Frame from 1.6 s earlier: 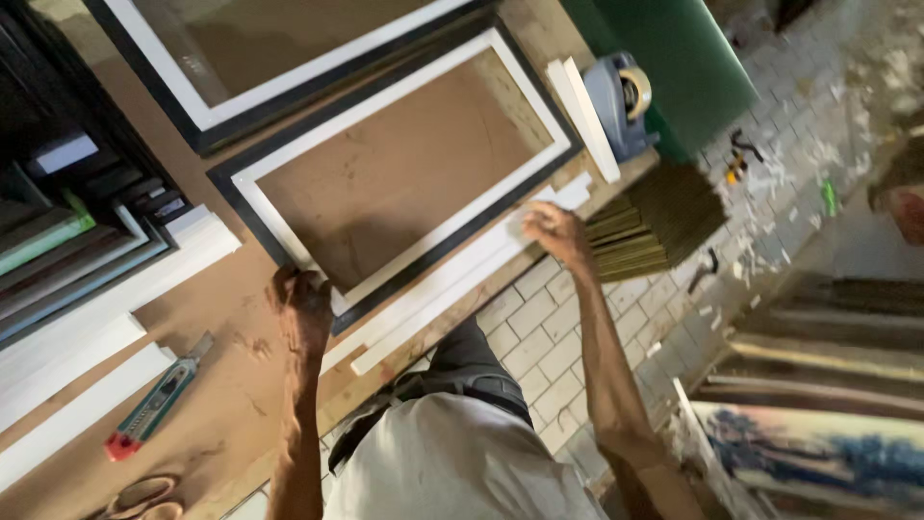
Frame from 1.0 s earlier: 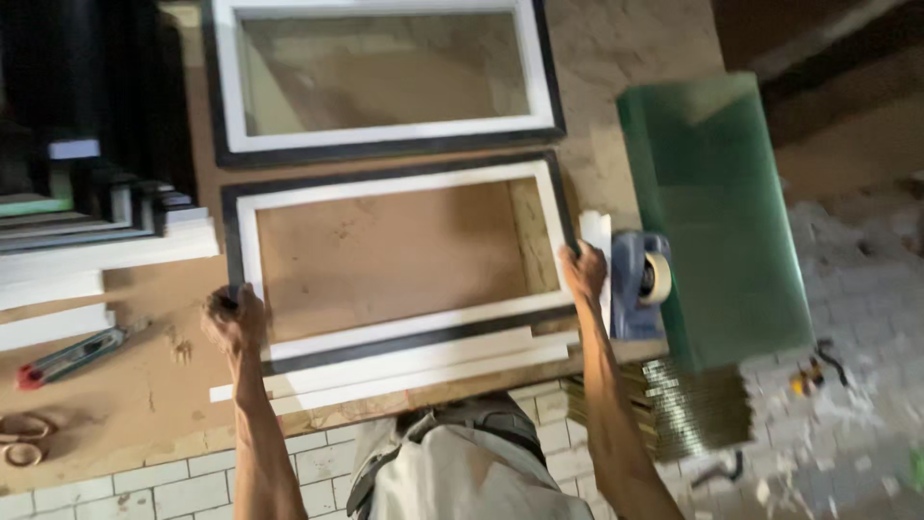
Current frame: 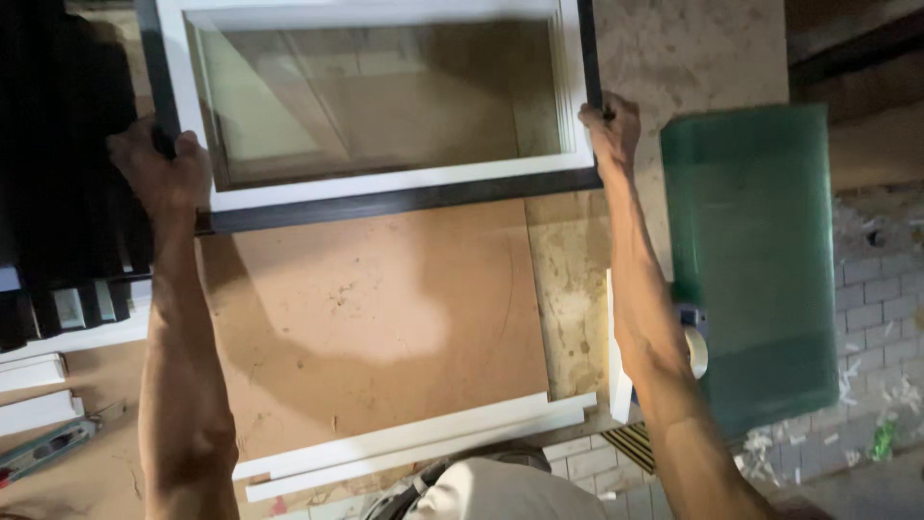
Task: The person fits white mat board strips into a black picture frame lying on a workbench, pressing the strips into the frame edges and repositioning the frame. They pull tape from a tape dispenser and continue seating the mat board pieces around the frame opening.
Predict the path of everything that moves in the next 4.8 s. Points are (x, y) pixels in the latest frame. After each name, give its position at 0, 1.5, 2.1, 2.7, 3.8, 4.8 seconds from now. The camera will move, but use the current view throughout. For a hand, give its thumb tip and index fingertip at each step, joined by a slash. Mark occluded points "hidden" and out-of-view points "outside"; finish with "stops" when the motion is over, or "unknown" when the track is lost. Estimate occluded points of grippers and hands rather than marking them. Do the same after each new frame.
black frame with white mat border: (378, 95) (395, 83) (399, 86) (418, 88) (399, 84) (394, 100)
left hand: (176, 114)/(160, 87) (273, 227)/(218, 215) (268, 237)/(209, 213) (272, 237)/(201, 202) (280, 247)/(220, 225) (287, 228)/(185, 193)
right hand: (578, 104)/(584, 104) (570, 201)/(591, 161) (583, 194)/(610, 178) (577, 191)/(597, 178) (588, 198)/(614, 167) (599, 194)/(621, 174)

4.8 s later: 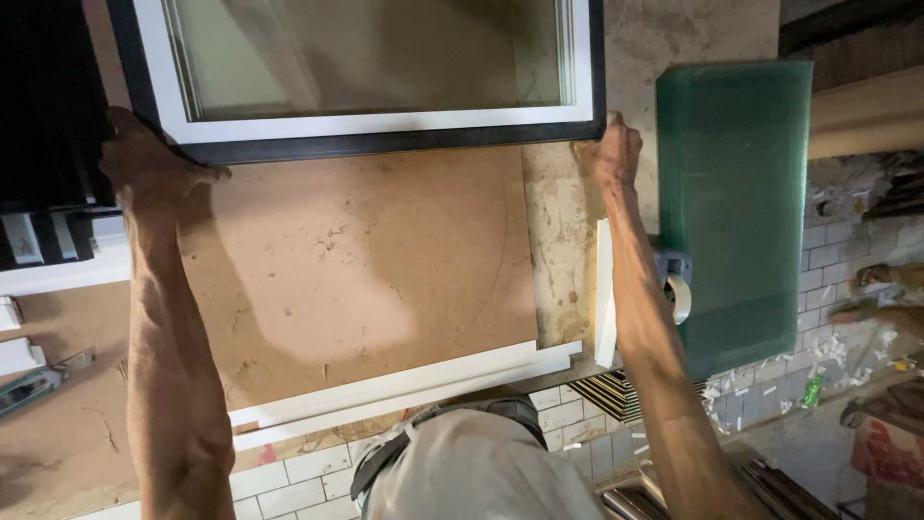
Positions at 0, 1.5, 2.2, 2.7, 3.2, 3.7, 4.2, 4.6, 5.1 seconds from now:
black frame with white mat border: (361, 32) (383, 19) (386, 17) (387, 13) (397, 26) stops
plain black picture frame: hidden hidden hidden hidden hidden hidden hidden (681, 439) outside
left hand: (246, 152)/(121, 101) (212, 153)/(179, 148) (217, 144)/(183, 140) (214, 144)/(187, 143) (304, 261)/(240, 239) (504, 429)/(509, 411) outside outside outside/(714, 516)
right hand: (580, 135)/(602, 115) (567, 128)/(593, 125) (565, 133)/(584, 105) (564, 133)/(583, 108) (553, 265)/(562, 252) (531, 460)/(538, 445) (646, 430)/(638, 427) (661, 418)/(649, 413) outside/(720, 503)

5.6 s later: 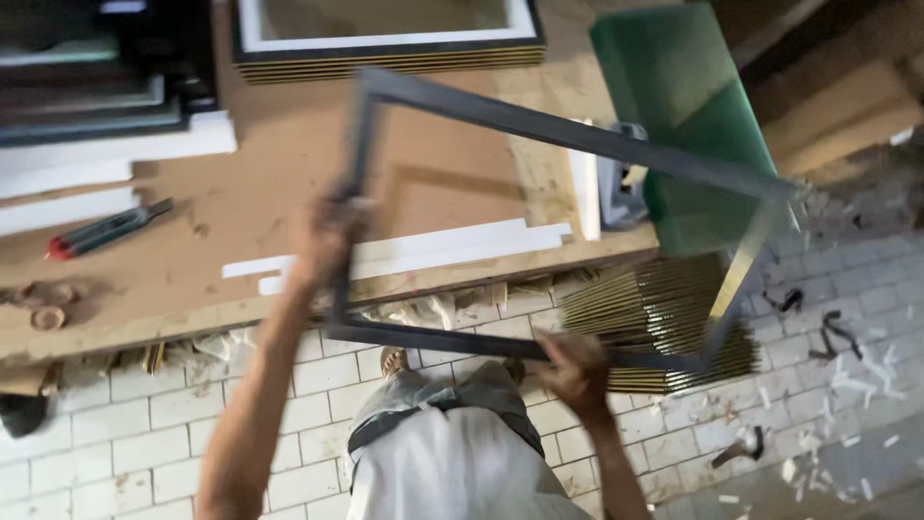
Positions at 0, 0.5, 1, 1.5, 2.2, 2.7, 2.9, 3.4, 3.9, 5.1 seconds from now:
plain black picture frame: (556, 224) (388, 152) (393, 136) (394, 144) (394, 144) (394, 144) (394, 144) (394, 144) (394, 144) (395, 134)
clear glass pane: (686, 123) (686, 123) (686, 123) (686, 123) (698, 111) (706, 94) (701, 100) (459, 115) (397, 136) (395, 136)
left hand: (374, 210)/(377, 196) (286, 168)/(251, 137) (357, 223)/(352, 202) (352, 249)/(341, 227) (425, 221)/(424, 207) (439, 183)/(440, 170) (453, 117)/(450, 96) (261, 20)/(258, 15) (269, 169)/(253, 172) (287, 190)/(257, 173)
right hand: (524, 361)/(535, 328) (499, 220)/(496, 191) (526, 222)/(531, 197) (733, 257)/(755, 262) (745, 265)/(740, 273) (834, 233)/(821, 240) (866, 235)/(845, 252) (703, 156)/(692, 172) (551, 149)/(551, 140) (541, 157)/(547, 144)

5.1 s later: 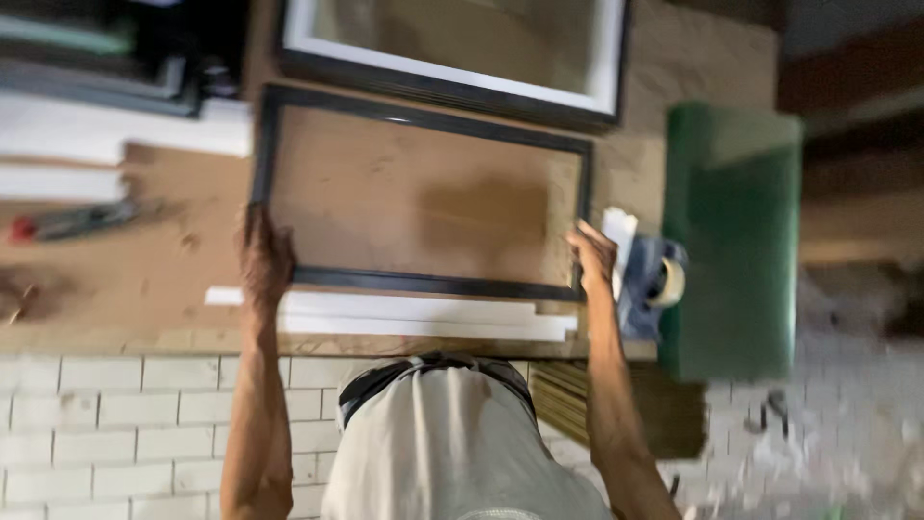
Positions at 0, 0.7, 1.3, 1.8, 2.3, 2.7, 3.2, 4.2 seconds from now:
left hand: (289, 219)/(260, 193) (277, 225)/(248, 205) (281, 215)/(242, 196) (279, 206)/(248, 191) (244, 216)/(214, 189) (248, 228)/(221, 204) (380, 341)/(379, 327) (381, 360)/(379, 341)
right hand: (568, 233)/(578, 217) (561, 286)/(572, 256) (525, 276)/(557, 248) (493, 174)/(536, 139) (265, 243)/(259, 188) (422, 328)/(424, 286) (527, 346)/(533, 324) (516, 362)/(519, 344)

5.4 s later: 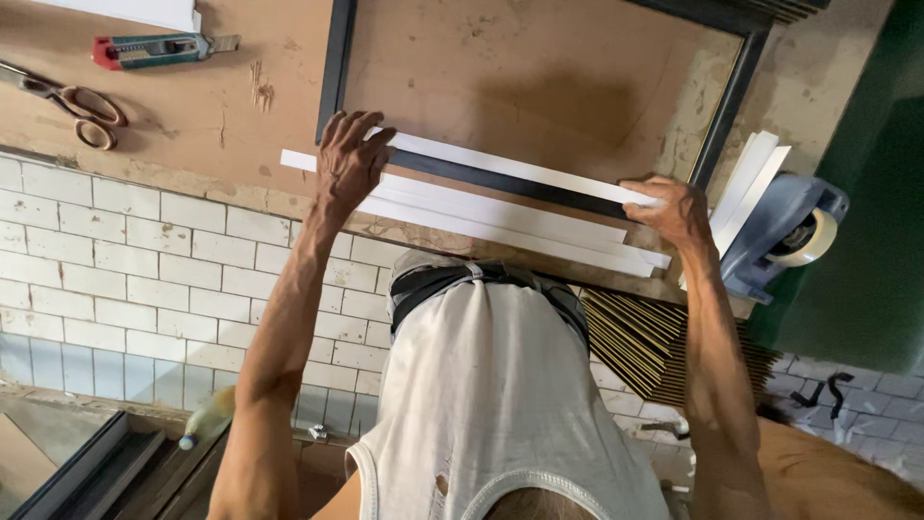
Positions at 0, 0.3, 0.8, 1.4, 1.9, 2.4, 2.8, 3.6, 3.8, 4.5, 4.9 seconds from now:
long white mat strip: (484, 228) (484, 228) (484, 228) (484, 228) (479, 235) (463, 203) (691, 88) (578, 50) (580, 43) outside outside
left hand: (392, 147)/(391, 129) (378, 152)/(370, 132) (368, 161)/(350, 137) (416, 213)/(410, 194) (442, 241)/(447, 222) (465, 239)/(493, 220) (537, 213)/(537, 201) (383, 27)/(386, 26) (382, 24)/(386, 21) outside outside
right hand: (627, 205)/(627, 181) (620, 202)/(622, 179) (673, 216)/(679, 207) (625, 273)/(630, 252) (612, 279)/(617, 264) (581, 278)/(577, 255) (652, 112)/(647, 101) (776, 99)/(792, 97) (769, 103)/(807, 92) (724, 54)/(756, 34) (783, 133)/(813, 118)

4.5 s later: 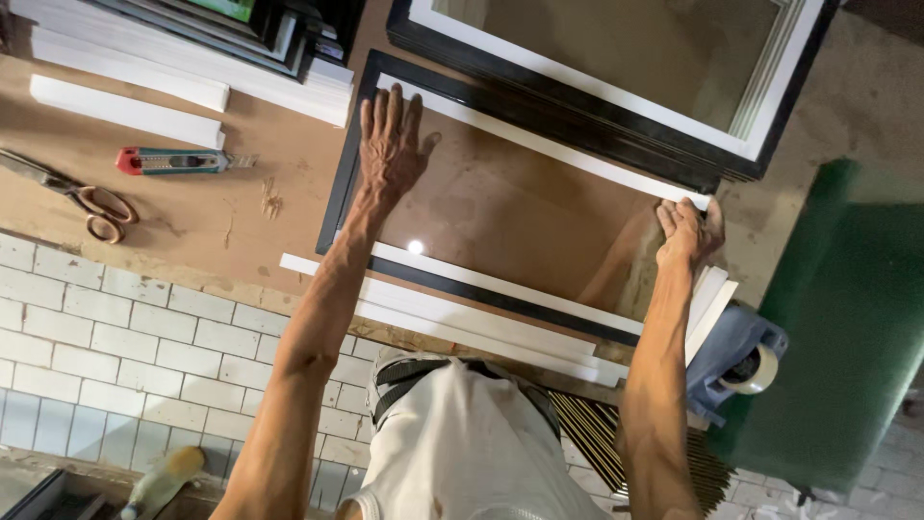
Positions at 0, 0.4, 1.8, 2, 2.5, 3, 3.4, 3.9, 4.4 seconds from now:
long white mat strip: (543, 146) (521, 139) stops
short white mat strip: (694, 361) (694, 361) (673, 350) (674, 360) (641, 349) (630, 330) (599, 298) (597, 305) (598, 306)
left hand: (439, 134)/(416, 90) (430, 131)/(395, 84) (533, 330)/(552, 308) (574, 370)/(584, 350) (618, 385)/(630, 384) (610, 361)/(606, 360) (586, 336)/(576, 335) (584, 345)/(577, 340) (584, 346)/(571, 342)
right hand: (680, 205)/(706, 190) (728, 288)/(753, 276) (624, 412)/(640, 413) (621, 421)/(629, 418) (588, 427)/(586, 419) (700, 404)/(698, 396) (692, 407)/(704, 392) (672, 419)/(676, 414) (675, 419)/(677, 413)

